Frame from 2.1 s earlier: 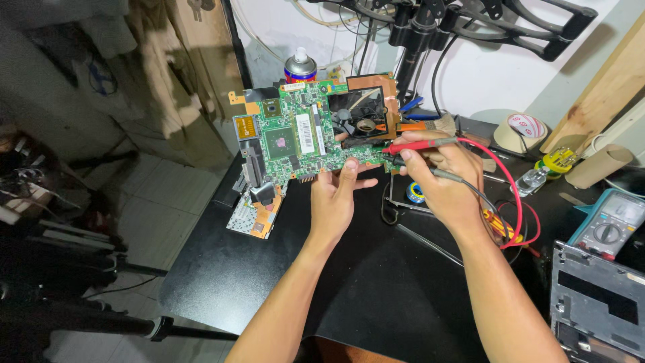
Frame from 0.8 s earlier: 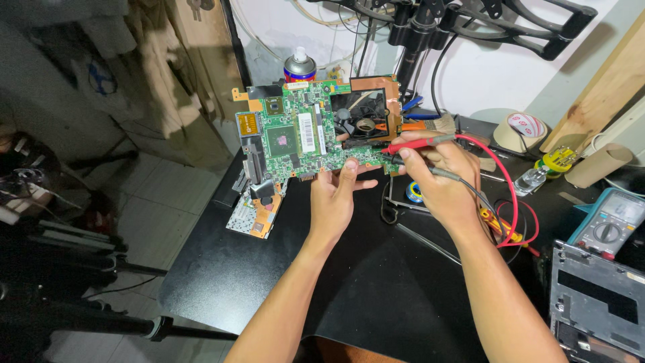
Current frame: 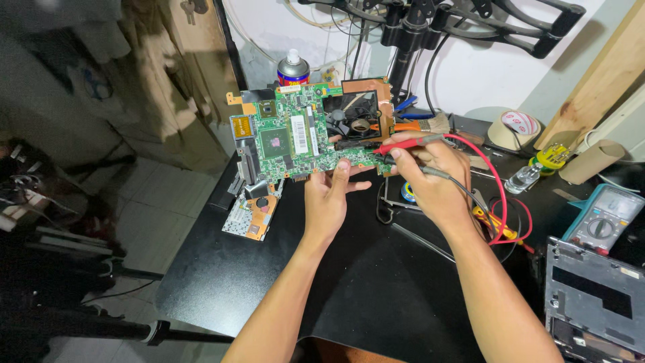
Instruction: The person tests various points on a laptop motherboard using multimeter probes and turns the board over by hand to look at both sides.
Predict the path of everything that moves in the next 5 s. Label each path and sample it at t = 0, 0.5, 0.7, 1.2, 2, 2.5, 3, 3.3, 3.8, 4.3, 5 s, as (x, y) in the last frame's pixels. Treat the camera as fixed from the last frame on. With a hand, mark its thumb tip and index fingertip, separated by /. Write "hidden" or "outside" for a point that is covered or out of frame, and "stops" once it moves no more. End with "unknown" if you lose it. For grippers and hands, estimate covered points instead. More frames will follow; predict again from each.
left hand: (345, 160)/(336, 136) (346, 160)/(339, 140) (341, 159)/(339, 141) (340, 158)/(330, 138) (338, 155)/(346, 145) (338, 158)/(333, 136) (342, 158)/(339, 140) (346, 160)/(345, 139) stops

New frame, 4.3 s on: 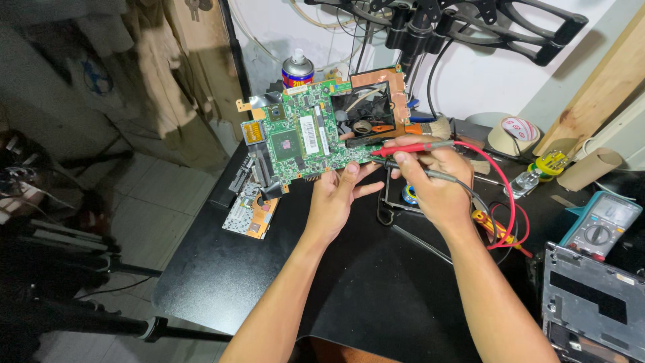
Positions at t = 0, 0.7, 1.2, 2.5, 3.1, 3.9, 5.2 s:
green laptop motherboard: (309, 135) (310, 135) (302, 135) (298, 134) stops
red and black multimeter probes: (415, 147) (412, 148) (417, 145) (445, 140) (438, 141) (435, 143) (429, 146)
left hand: (353, 162)/(349, 134) (353, 162)/(350, 137) (346, 158)/(346, 134) (340, 156)/(338, 130) stops
right hand: (401, 156)/(400, 140) (396, 157)/(395, 143) (403, 152)/(400, 138) (430, 148)/(432, 132) (422, 148)/(422, 135) (421, 151)/(419, 140) (418, 155)/(415, 143)

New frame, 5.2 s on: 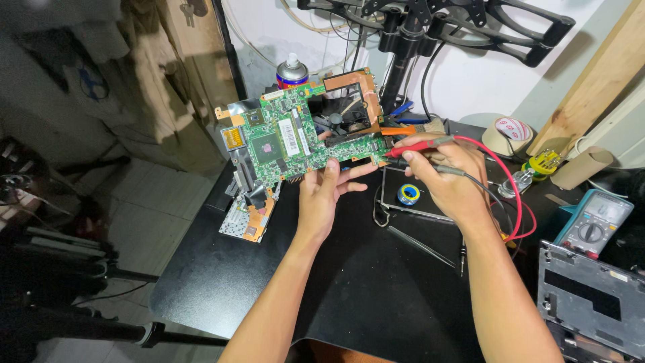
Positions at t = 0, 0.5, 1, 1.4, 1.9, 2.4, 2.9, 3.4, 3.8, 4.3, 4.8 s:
green laptop motherboard: (288, 137) (289, 137) (291, 136) (303, 135) (303, 137) (298, 140) stops
red and black multimeter probes: (421, 146) (421, 146) (424, 144) (453, 131) (410, 152) (405, 156) (402, 157) (403, 158) (396, 158) stops
left hand: (331, 157)/(327, 132) (331, 157)/(329, 132) (333, 157)/(329, 132) (340, 162)/(340, 137) (340, 161)/(341, 139) (340, 159)/(336, 136) stops
right hand: (410, 156)/(407, 144) (408, 155)/(406, 144) (411, 153)/(407, 142) (434, 137)/(434, 126) (399, 161)/(394, 150) (393, 159)/(390, 146) (391, 161)/(387, 150) (391, 163)/(387, 151) (388, 161)/(382, 151) (388, 163)/(382, 154) (387, 166)/(382, 156)

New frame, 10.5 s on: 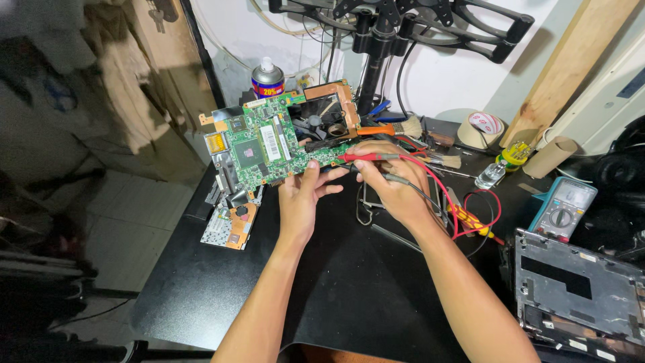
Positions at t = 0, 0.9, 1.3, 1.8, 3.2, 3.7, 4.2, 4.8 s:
green laptop motherboard: (270, 143) (270, 144) (269, 143) (269, 146) (368, 184) (346, 154) (339, 65) (324, 37)
red and black multimeter probes: (371, 157) (371, 158) (370, 158) (376, 158) (430, 184) (427, 207) (478, 116) (453, 96)
left hand: (312, 162)/(312, 143) (312, 162)/(307, 141) (312, 162)/(310, 142) (313, 163)/(308, 141) (362, 211)/(368, 194) (345, 183)/(355, 169) (342, 107)/(351, 84) (337, 87)/(345, 55)
right hand: (361, 163)/(355, 155) (361, 163)/(354, 155) (360, 163)/(354, 155) (363, 162)/(363, 150) (416, 185)/(416, 175) (411, 208)/(417, 197) (456, 120)/(462, 109) (427, 100)/(434, 87)

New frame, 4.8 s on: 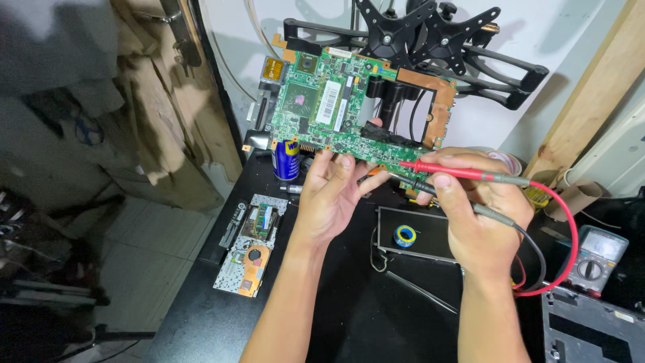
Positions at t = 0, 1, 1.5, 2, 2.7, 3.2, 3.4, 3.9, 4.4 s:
green laptop motherboard: (336, 109) (326, 109) (315, 116) (315, 117) (312, 125) stops
left hand: (347, 157)/(356, 123) (351, 158)/(357, 126) (360, 155)/(361, 122) (360, 153)/(364, 126) stops

